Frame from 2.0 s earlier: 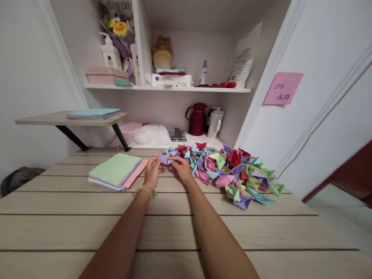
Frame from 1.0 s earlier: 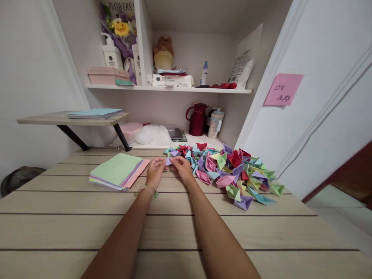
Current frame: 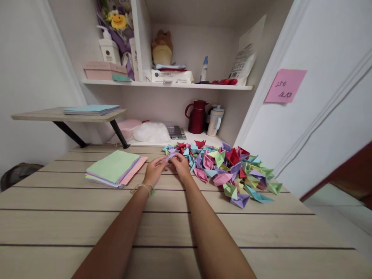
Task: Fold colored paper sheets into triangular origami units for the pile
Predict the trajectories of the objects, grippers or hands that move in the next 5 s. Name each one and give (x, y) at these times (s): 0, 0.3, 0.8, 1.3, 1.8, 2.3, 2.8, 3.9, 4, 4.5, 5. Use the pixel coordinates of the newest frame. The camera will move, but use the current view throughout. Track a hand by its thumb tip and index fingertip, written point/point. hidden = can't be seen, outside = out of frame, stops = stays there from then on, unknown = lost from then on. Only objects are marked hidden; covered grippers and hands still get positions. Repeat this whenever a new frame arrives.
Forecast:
purple folded origami paper: (171, 157) (170, 157) (164, 160) (165, 159) (165, 162) stops
left hand: (169, 162)/(168, 158) (168, 162)/(167, 157) (164, 159)/(165, 159) (169, 162)/(166, 165) (165, 159)/(169, 161) (163, 159)/(166, 164) (162, 160)/(166, 162) (162, 158)/(161, 160) (163, 158)/(162, 161) (162, 160)/(161, 160) (164, 162)/(163, 162)
right hand: (170, 158)/(169, 156) (171, 159)/(169, 154) (168, 162)/(161, 157) (168, 158)/(166, 159) (165, 162)/(163, 161) stops

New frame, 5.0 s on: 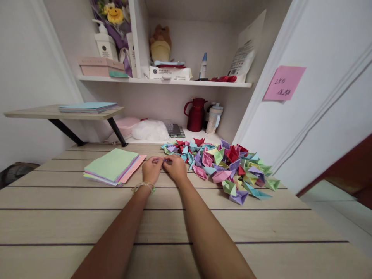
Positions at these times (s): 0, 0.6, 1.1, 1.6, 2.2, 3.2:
purple folded origami paper: (164, 160) (165, 161) (164, 156) (165, 155) (161, 156) (155, 157)
left hand: (163, 159)/(162, 160) (164, 158)/(163, 160) (163, 156)/(164, 157) (165, 158)/(164, 155) (161, 158)/(161, 158) (151, 152)/(155, 158)

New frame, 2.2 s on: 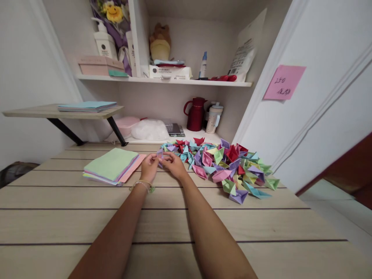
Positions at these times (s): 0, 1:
left hand: (161, 157)/(161, 157) (151, 152)/(154, 157)

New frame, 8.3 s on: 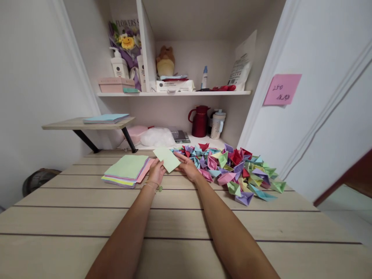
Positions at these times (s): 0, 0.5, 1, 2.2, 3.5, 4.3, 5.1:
light green paper sheet: (167, 159) (169, 160) (172, 161) (173, 156) (167, 167) (168, 162) (170, 163)
right hand: (178, 166)/(175, 154) (173, 172)/(173, 154) (172, 168)/(171, 163) (175, 162)/(174, 158) (173, 167)/(171, 164) (171, 172)/(169, 164) (172, 163)/(170, 164)

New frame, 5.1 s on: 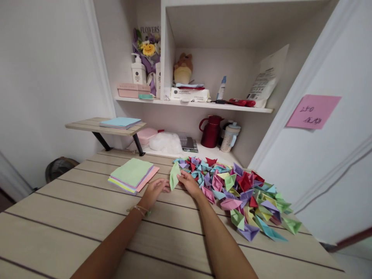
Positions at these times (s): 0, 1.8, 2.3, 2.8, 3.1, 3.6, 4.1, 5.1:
light green paper sheet: (174, 175) (172, 179) (172, 180) (175, 178) (177, 179) (173, 184) (181, 189) (187, 190)
right hand: (176, 176)/(174, 176) (175, 175)/(176, 182) (175, 175)/(176, 182) (178, 173)/(177, 179) (180, 172)/(176, 176) (178, 178)/(180, 174) (182, 189)/(183, 186) (184, 193)/(186, 181)

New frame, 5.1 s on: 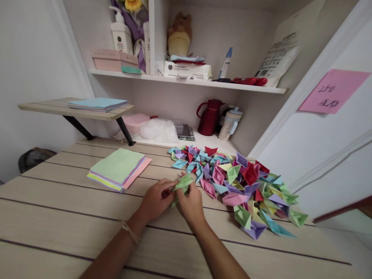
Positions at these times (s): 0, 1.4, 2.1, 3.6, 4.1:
light green paper sheet: (183, 185) (174, 190) (177, 185) (172, 186) (171, 187)
left hand: (174, 194)/(181, 184) (171, 188)/(170, 186) (170, 181)/(171, 180) (170, 182)/(167, 187) (169, 179)/(168, 186)
right hand: (180, 189)/(181, 175) (177, 189)/(179, 189) (178, 192)/(174, 180) (178, 182)/(177, 186) (176, 185)/(173, 187)

